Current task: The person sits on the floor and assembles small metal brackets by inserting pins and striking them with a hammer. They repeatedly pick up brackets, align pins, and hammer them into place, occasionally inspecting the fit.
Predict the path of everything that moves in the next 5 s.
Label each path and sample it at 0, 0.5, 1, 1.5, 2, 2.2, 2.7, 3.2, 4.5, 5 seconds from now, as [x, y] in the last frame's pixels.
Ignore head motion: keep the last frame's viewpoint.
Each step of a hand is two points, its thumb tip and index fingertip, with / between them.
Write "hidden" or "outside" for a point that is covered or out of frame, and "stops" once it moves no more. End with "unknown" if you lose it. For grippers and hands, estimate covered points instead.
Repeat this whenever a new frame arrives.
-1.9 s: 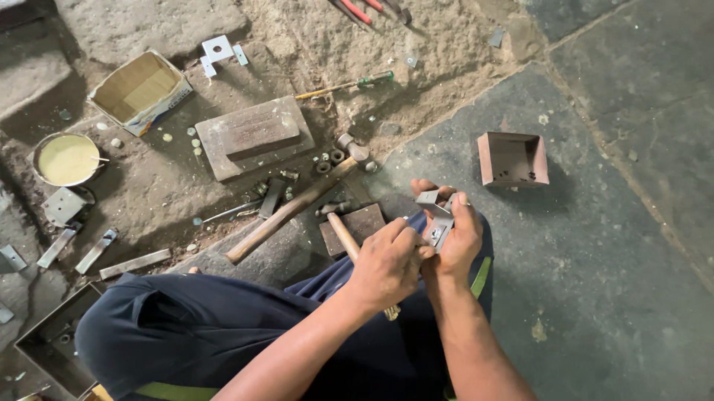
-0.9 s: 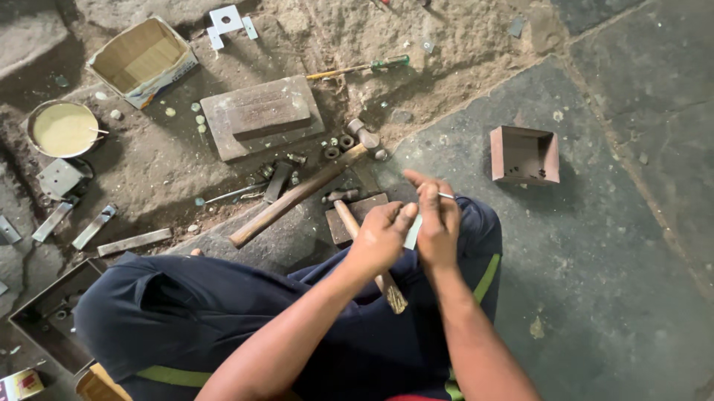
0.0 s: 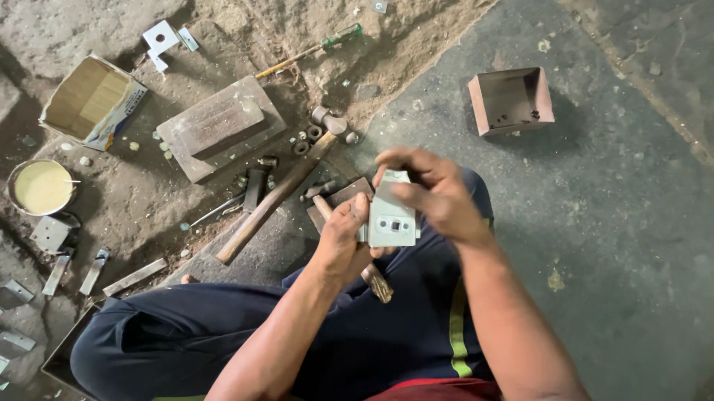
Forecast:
silver metal bracket assembly: [392, 214] [382, 204] [389, 211] [394, 212] [431, 203] [441, 201] [429, 205] [430, 194] [406, 218] [393, 214]
left hand: [359, 193]/[387, 209] [349, 184]/[379, 189] [377, 193]/[386, 209] [384, 199]/[399, 214] [417, 254]/[410, 230] [413, 255]/[410, 229] [411, 247]/[405, 241] [412, 234]/[407, 229] [386, 193]/[407, 204] [370, 194]/[393, 200]
right hand: [399, 178]/[386, 163] [416, 171]/[397, 162] [394, 162]/[389, 163] [384, 197]/[400, 158] [438, 157]/[409, 179] [448, 152]/[419, 172] [443, 163]/[413, 174] [448, 146]/[421, 159] [402, 173]/[390, 181] [398, 167]/[392, 171]

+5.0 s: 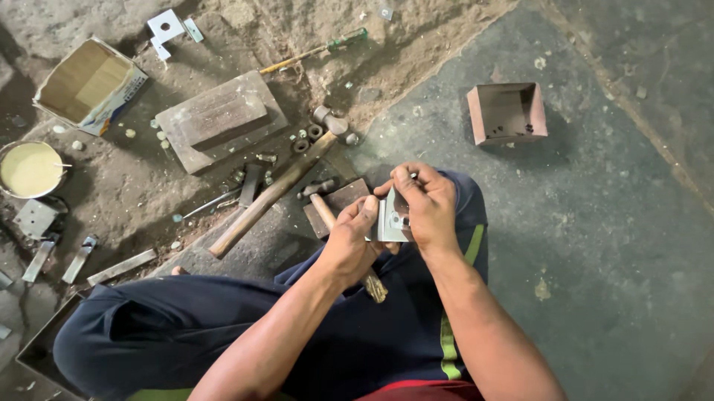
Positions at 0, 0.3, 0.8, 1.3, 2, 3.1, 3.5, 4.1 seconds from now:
silver metal bracket assembly: [392, 217] [394, 219] [395, 228] [382, 190] [367, 191] [333, 207] [315, 208] [261, 191]
small ball-peen hammer with frayed wooden handle: [337, 228] [337, 228] [337, 228] [337, 228] [337, 228] [337, 228] [356, 251] [409, 221]
left hand: [370, 197]/[391, 204] [368, 199]/[394, 199] [365, 200]/[393, 214] [338, 166]/[365, 176] [387, 195]/[350, 184] [305, 155]/[338, 160] [263, 161]/[309, 172] [185, 149]/[238, 160]
right hand: [398, 171]/[392, 175] [397, 177]/[390, 177] [389, 189]/[378, 175] [413, 192]/[400, 186] [390, 193]/[379, 200] [337, 250]/[339, 226] [347, 260]/[363, 217] [417, 269]/[416, 208]

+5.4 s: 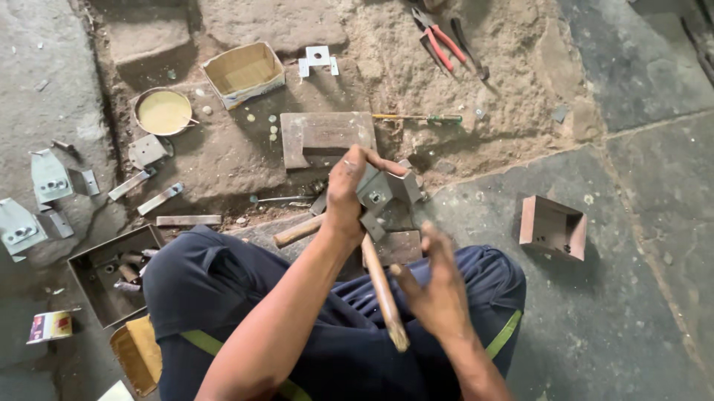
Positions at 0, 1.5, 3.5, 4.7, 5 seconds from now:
silver metal bracket assembly: [377, 194] [416, 225] hidden [375, 213] [379, 206]
left hand: [356, 154]/[378, 165] [414, 202]/[395, 213] [298, 172]/[291, 170] [358, 179]/[349, 201] [370, 180]/[353, 198]
right hand: [394, 273]/[424, 229] [408, 245]/[412, 245] [289, 197]/[283, 189] [369, 230]/[379, 233] [370, 228]/[383, 234]

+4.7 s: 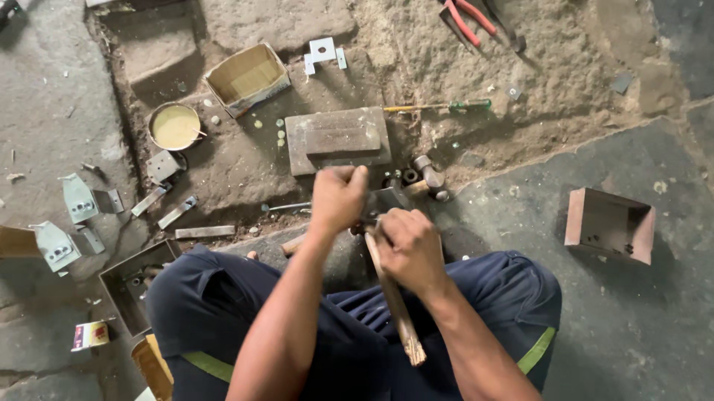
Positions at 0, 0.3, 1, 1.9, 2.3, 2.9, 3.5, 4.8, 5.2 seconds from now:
silver metal bracket assembly: [382, 204] [386, 196] [385, 203] [386, 201] [383, 196] [386, 203] [317, 184] [318, 192] [327, 203]
small ball-peen hammer with frayed wooden handle: [387, 284] [387, 284] [387, 284] [387, 284] [387, 284] [387, 284] [396, 283] [432, 281] [395, 278]
left hand: [364, 167]/[357, 192] [373, 168]/[357, 189] [368, 168]/[361, 188] [371, 168]/[358, 191] [369, 166]/[366, 178] [370, 165]/[392, 188] [254, 140]/[310, 157] [246, 156]/[309, 161] [264, 162]/[320, 168]
right hand: [373, 224]/[384, 227] [377, 221]/[391, 227] [377, 227]/[387, 227] [375, 223]/[386, 226] [377, 216]/[383, 217] [371, 226]/[382, 227] [376, 275]/[381, 241] [424, 276]/[418, 267] [394, 268]/[414, 235]

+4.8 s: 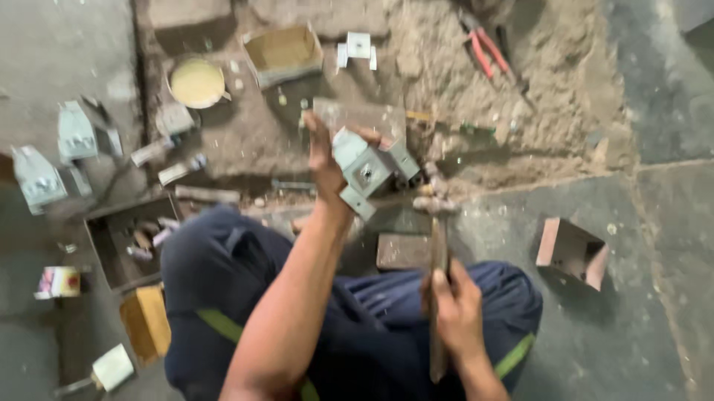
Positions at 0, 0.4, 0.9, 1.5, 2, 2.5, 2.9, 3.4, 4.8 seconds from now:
silver metal bracket assembly: [366, 170] [385, 181] [411, 189] [415, 203] [426, 200] [466, 217] [480, 211] [476, 208] [451, 217]
small ball-peen hammer with frayed wooden handle: [438, 273] [398, 267] [405, 265] stops
left hand: [304, 120]/[365, 140] [336, 129]/[383, 147] [391, 163]/[424, 173] [357, 138]/[418, 168] [409, 164]/[431, 168] [454, 200]/[449, 205] [470, 221]/[461, 224] [468, 211]/[460, 220] [450, 234]/[442, 233]
right hand: [433, 267]/[424, 259] [401, 257]/[421, 231] [383, 239]/[460, 179] [395, 270]/[492, 199] [437, 227]/[437, 211] [513, 210]/[482, 192] [503, 213]/[487, 192] [486, 212]/[499, 182] [464, 205]/[445, 200]

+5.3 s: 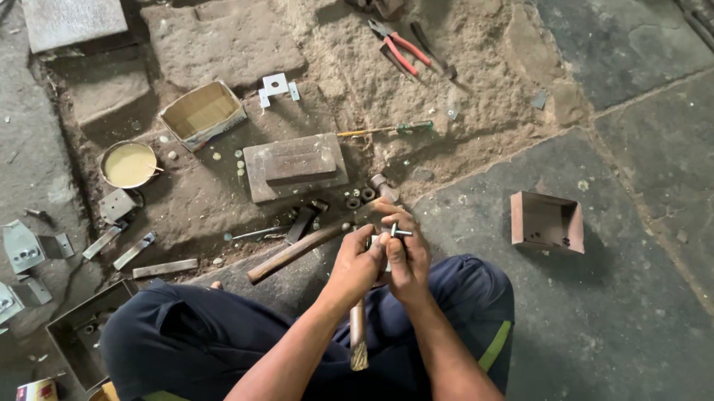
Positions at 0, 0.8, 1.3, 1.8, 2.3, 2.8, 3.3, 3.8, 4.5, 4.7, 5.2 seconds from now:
silver metal bracket assembly: [390, 239] [406, 230] [408, 231] [408, 247] [393, 262] [300, 199] [277, 221] [278, 228] [271, 230] [281, 227] [274, 232]
small ball-peen hammer with frayed wooden handle: [357, 305] [357, 305] [357, 305] [357, 305] [357, 305] [356, 294] [386, 304] [336, 298] [398, 285] [345, 281] [385, 280]
left hand: [386, 238]/[389, 241] [408, 261]/[394, 258] [412, 264]/[403, 258] [370, 216]/[393, 250] [369, 228]/[400, 239] [296, 189]/[303, 174] [214, 190]/[277, 187] [223, 203]/[274, 199] [212, 212]/[269, 202] [218, 205]/[282, 201] [210, 204]/[287, 205]
right hand: [394, 237]/[388, 220] [439, 219]/[416, 209] [443, 223]/[416, 212] [437, 211]/[396, 210] [395, 225]/[385, 227] [346, 282]/[362, 252] [400, 323]/[398, 283] [369, 306]/[372, 289] [397, 311]/[394, 287] [382, 305]/[383, 291] [383, 267]/[384, 265]

